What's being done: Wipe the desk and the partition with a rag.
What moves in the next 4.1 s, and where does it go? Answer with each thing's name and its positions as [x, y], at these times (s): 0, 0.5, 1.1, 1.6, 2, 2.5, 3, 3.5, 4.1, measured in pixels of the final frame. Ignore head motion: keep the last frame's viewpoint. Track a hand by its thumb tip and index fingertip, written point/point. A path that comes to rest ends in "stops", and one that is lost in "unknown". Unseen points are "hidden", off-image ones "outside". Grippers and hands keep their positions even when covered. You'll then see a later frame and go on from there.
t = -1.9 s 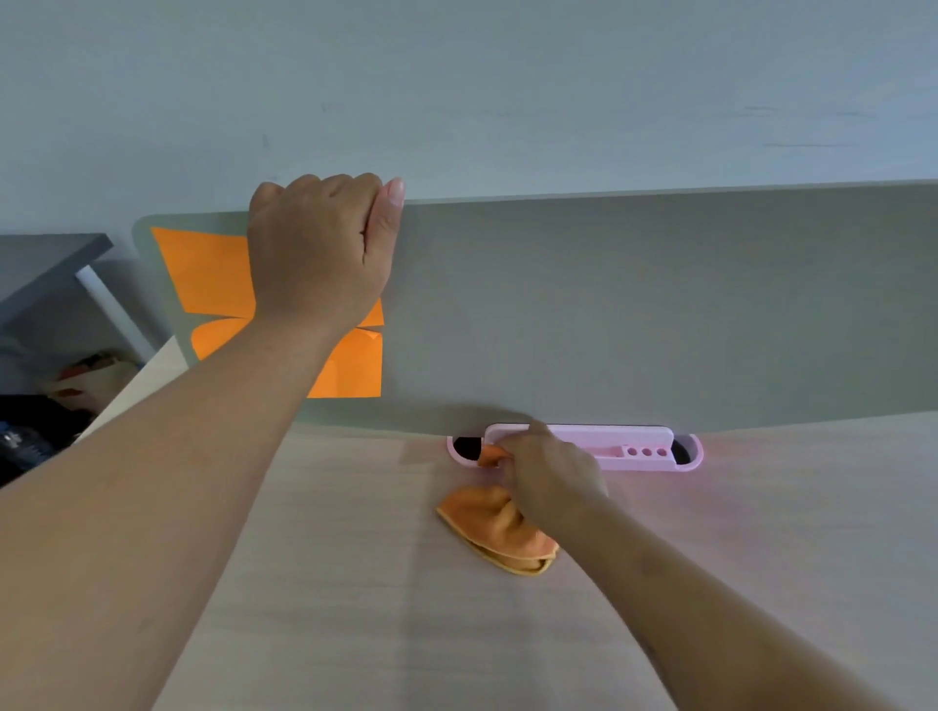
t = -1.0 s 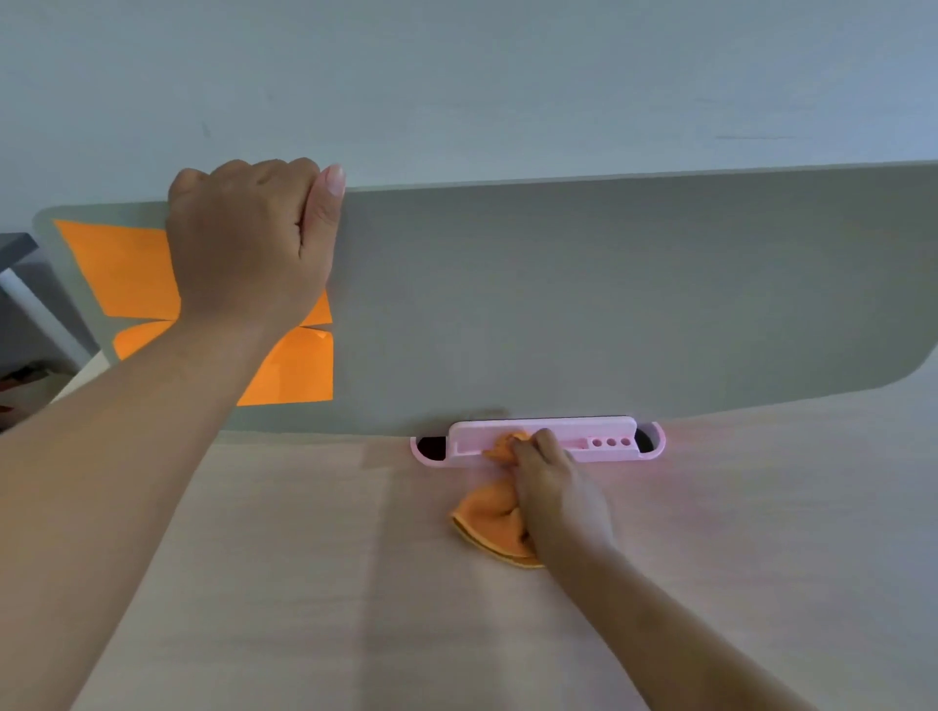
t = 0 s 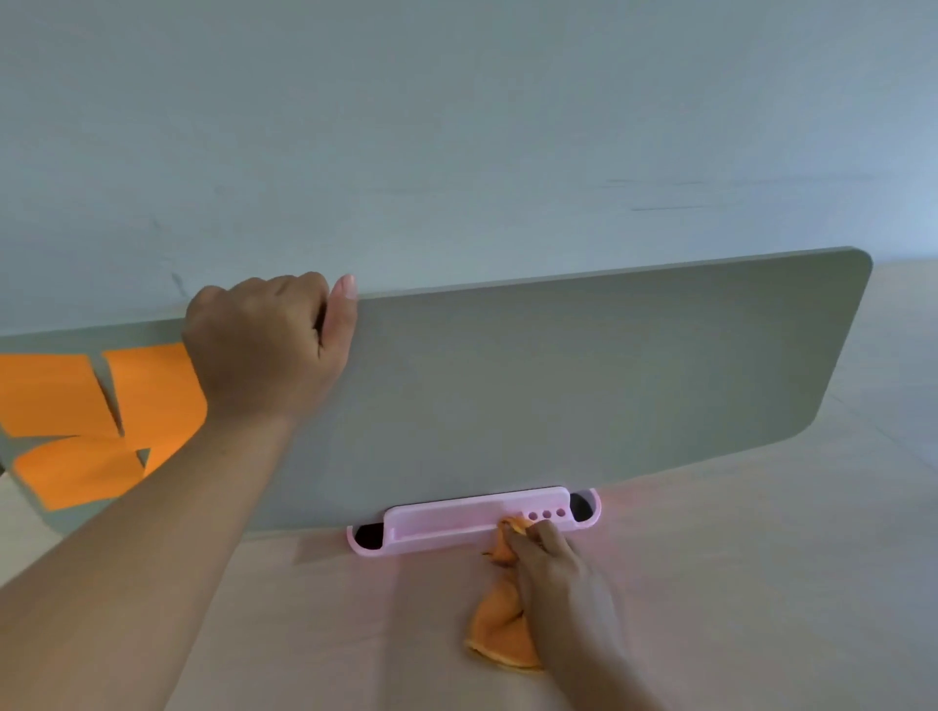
orange rag: [503, 613] [644, 440] [631, 315] [597, 290] [420, 412] [495, 588] outside outside outside
left hand: [329, 269]/[299, 331] [329, 267]/[300, 328] [323, 266]/[302, 326] [327, 272]/[310, 329] [325, 272]/[288, 324] [336, 407]/[328, 341] outside/[379, 624] outside outside
right hand: [496, 587]/[486, 564] [636, 432]/[626, 413] [611, 345]/[583, 317] [562, 332]/[554, 276] [426, 441]/[368, 413] [500, 556]/[464, 546] [483, 691]/[460, 710] outside outside

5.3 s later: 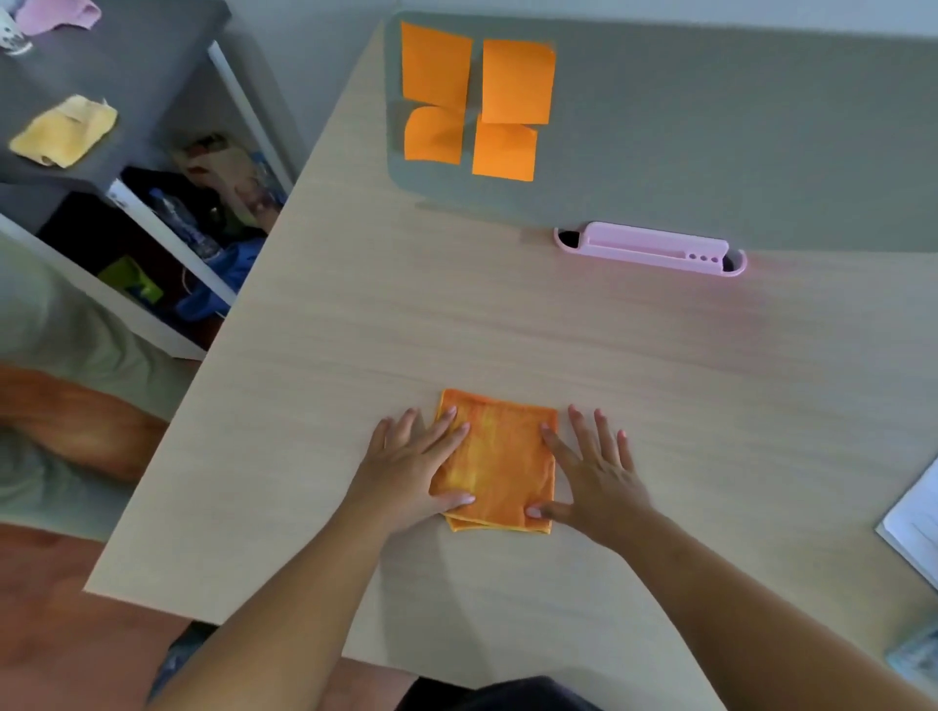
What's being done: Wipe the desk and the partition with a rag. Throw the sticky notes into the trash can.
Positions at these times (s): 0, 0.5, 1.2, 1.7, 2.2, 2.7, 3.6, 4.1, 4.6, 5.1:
orange rag: [497, 460] [334, 486] [336, 465] stops
orange sticky note: [435, 66] [435, 66] [435, 66] [435, 66] [435, 66] [446, 65] [432, 151] [418, 200] [295, 389] outside
orange sticky note: [517, 81] [517, 81] [517, 81] [517, 81] [517, 54] [513, 154] [531, 267] [498, 185] [349, 349] [14, 641]
orange sticky note: [434, 135] [434, 135] [434, 135] [434, 135] [440, 163] [421, 78] [421, 132] [401, 182] [307, 397] outside
orange sticky note: [504, 151] [504, 151] [504, 151] [503, 190] [501, 86] [509, 169] [527, 269] [493, 206] [348, 376] [7, 680]
left hand: [470, 496]/[463, 419] [307, 528]/[280, 456] [400, 350]/[387, 299] [419, 167]/[384, 133] [424, 165]/[416, 172] [421, 97]/[424, 91] [417, 157]/[410, 158] [399, 212]/[393, 217] [299, 407]/[287, 419] outside
right hand: [524, 508]/[550, 416] [368, 520]/[368, 424] [475, 275]/[502, 276] [513, 203]/[518, 208] [518, 96]/[523, 106] [527, 171]/[530, 172] [543, 270]/[544, 268] [515, 207]/[520, 206] [362, 365]/[368, 364] [31, 652]/[50, 637]

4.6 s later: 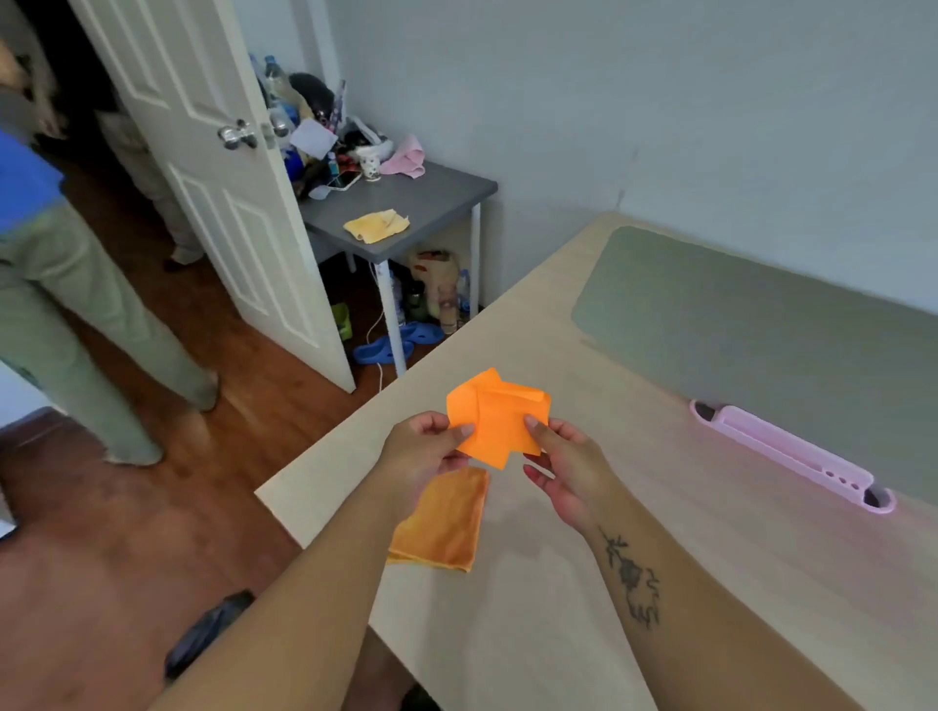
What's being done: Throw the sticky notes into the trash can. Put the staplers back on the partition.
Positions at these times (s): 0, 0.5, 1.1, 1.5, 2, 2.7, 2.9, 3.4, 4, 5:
orange sticky note: [479, 413] [190, 519] [79, 612] [144, 685] hidden hidden hidden hidden hidden hidden
orange sticky note: [519, 406] [258, 483] [155, 565] [215, 637] hidden hidden hidden hidden hidden hidden
orange sticky note: [482, 422] [206, 524] [99, 614] [160, 691] hidden hidden hidden hidden hidden hidden
orange sticky note: [514, 421] [239, 505] [128, 586] [198, 646] hidden hidden hidden hidden hidden hidden
left hand: [473, 427]/[461, 432] [190, 536]/[185, 543] [77, 624]/[75, 636] [140, 698]/[129, 710] [210, 696]/[197, 707] [112, 613]/[93, 568] [181, 551]/[170, 493] [468, 521]/[478, 458] [710, 631]/[751, 563] outside
right hand: [526, 419]/[527, 421] [258, 496]/[266, 495] [159, 574]/[163, 572] [223, 634]/[221, 631] [251, 679]/[261, 657] [182, 564]/[192, 544] [270, 527]/[277, 505] [559, 553]/[586, 520] outside/[867, 707] outside

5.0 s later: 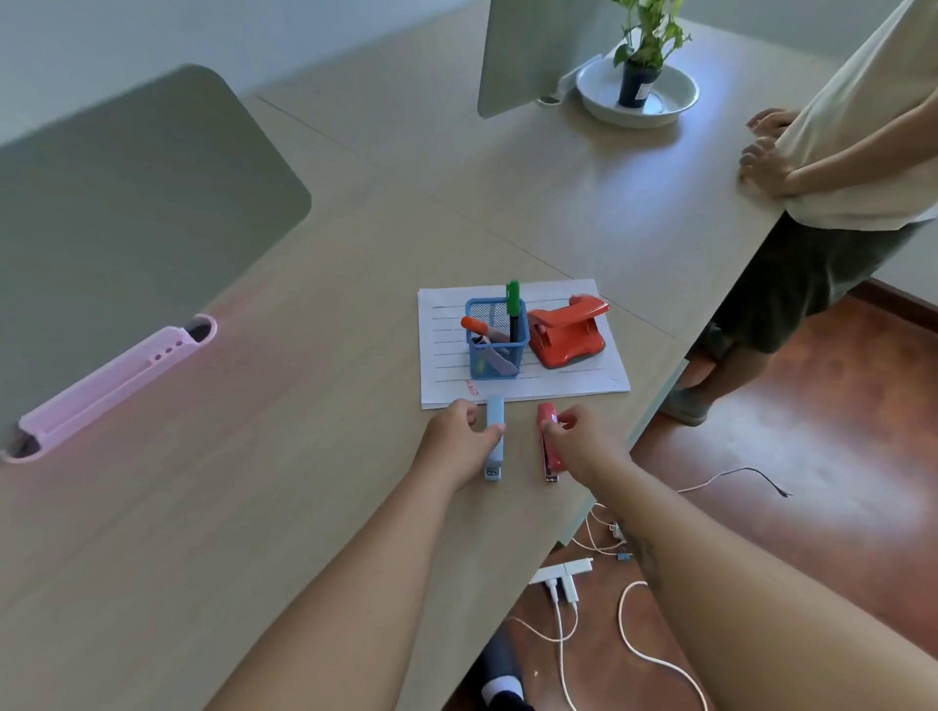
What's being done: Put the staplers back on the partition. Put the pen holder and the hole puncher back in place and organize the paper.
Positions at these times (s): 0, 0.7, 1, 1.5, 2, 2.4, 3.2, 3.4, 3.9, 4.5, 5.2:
light blue stapler: [494, 437] [408, 410] [258, 349] outside [4, 75] [64, 116] [87, 136] stops
red stapler: [550, 440] [449, 407] [308, 320] [60, 69] [67, 35] [132, 102] [145, 111] stops
blue mesh pen holder: [495, 339] [495, 339] [495, 339] [495, 339] [495, 339] [495, 339] [495, 339] [495, 339] [503, 340] [462, 345] [133, 428]
red hole puncher: [567, 331] [567, 331] [567, 331] [567, 331] [567, 331] [567, 331] [567, 331] [567, 331] [552, 329] [534, 328] [235, 356]
left hand: [504, 423]/[475, 405] [411, 412]/[410, 407] [265, 352]/[255, 344] outside [18, 73]/outside [90, 135]/[52, 129] [289, 218]/[264, 198] [407, 287]/[378, 238] [501, 351]/[500, 314] [466, 353]/[459, 325] [93, 431]/[53, 391]
right hand: [546, 415]/[553, 423] [447, 401]/[446, 391] [317, 323]/[306, 312] [83, 88]/[65, 54] [81, 48]/[61, 14] [141, 117]/[130, 96] [376, 174]/[377, 164] [468, 230]/[469, 217] [552, 335]/[558, 310] [544, 310]/[537, 304] [217, 332]/[224, 324]

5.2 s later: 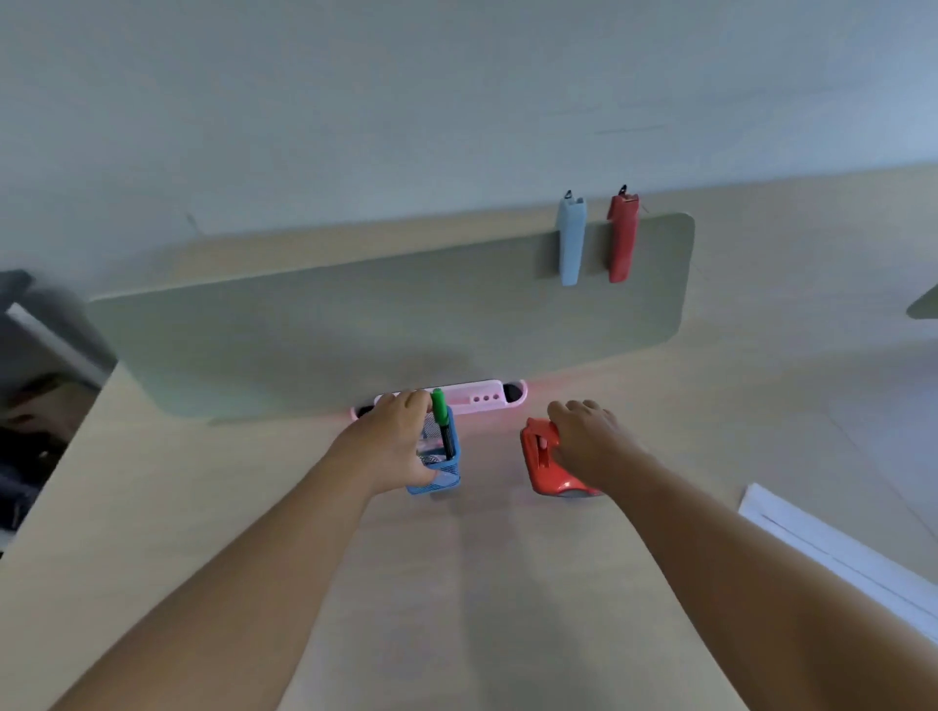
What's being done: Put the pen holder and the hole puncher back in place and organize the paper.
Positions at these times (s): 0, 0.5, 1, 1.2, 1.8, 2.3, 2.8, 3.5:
blue mesh pen holder: [435, 452] [339, 458] [332, 435] [331, 428] [319, 422] stops
red hole puncher: [554, 459] [534, 428] [544, 419] [545, 417] [563, 414] stops
lined white paper stack: [843, 557] [843, 557] [843, 557] [843, 557] [843, 557] [811, 613] [631, 671] [465, 564]
left hand: [438, 468]/[429, 415] [335, 463]/[330, 413] [322, 443]/[326, 391] [339, 443]/[319, 382] [612, 500]/[608, 435] [792, 661]/[800, 585] [679, 648]/[673, 559] [437, 555]/[397, 497]
right hand: [553, 429]/[558, 423] [527, 402]/[539, 401] [541, 406]/[552, 394] [556, 446]/[557, 382] [757, 588]/[803, 538] outside [787, 706]/[756, 634] [500, 577]/[520, 522]

